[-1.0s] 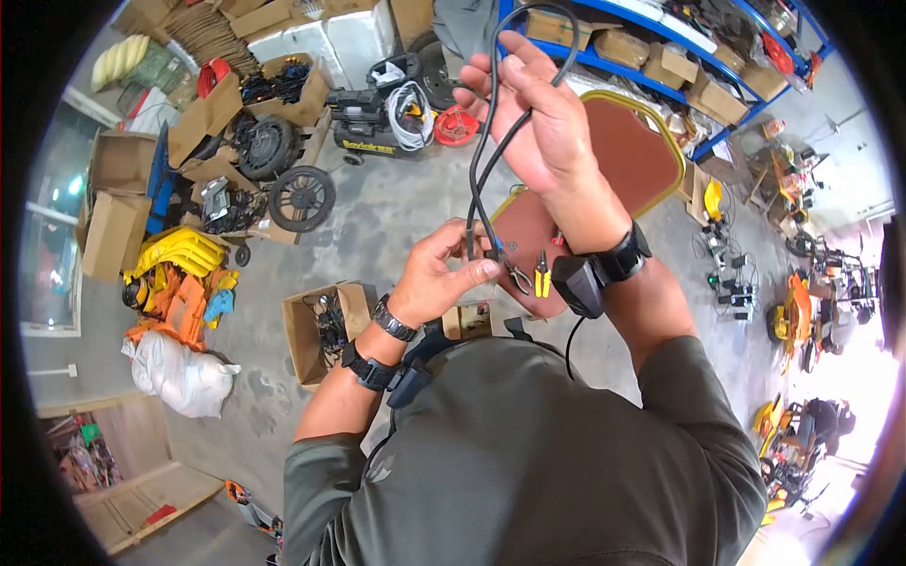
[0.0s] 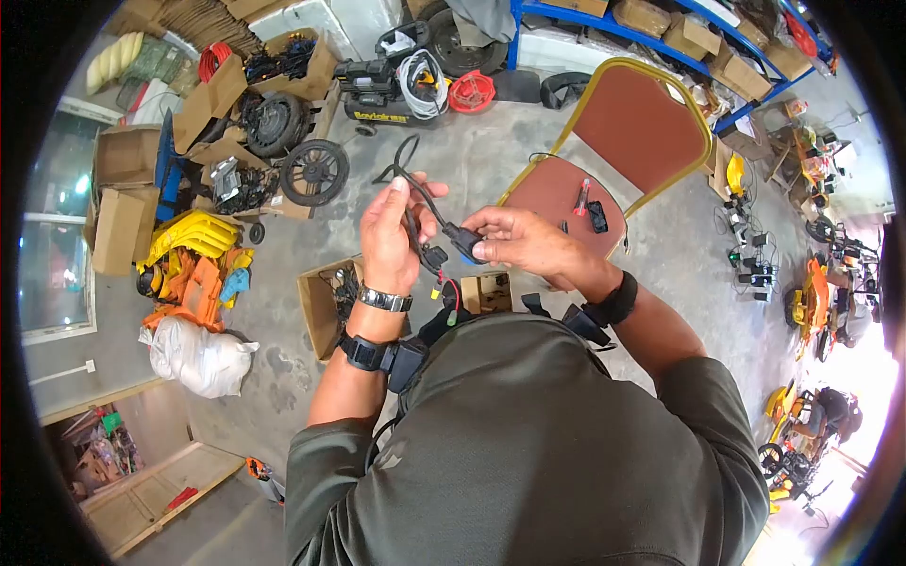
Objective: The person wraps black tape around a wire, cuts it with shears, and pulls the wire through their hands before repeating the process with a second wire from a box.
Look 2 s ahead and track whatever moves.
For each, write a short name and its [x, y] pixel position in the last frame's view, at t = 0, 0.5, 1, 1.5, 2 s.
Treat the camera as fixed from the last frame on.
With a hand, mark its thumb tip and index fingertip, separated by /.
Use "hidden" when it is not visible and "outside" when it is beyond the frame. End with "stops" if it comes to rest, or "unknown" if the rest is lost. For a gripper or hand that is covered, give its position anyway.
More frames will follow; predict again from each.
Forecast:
black cable with connectors: [413, 191] [420, 188] [415, 182] [449, 158] [501, 198]
left hand: [396, 178]/[424, 178] [409, 190]/[429, 175] [410, 182]/[427, 161] [459, 218]/[465, 196] [459, 274]/[465, 257]
right hand: [474, 250]/[459, 236] [481, 229]/[467, 228] [473, 237]/[468, 236] [496, 211]/[487, 204] [521, 192]/[504, 170]

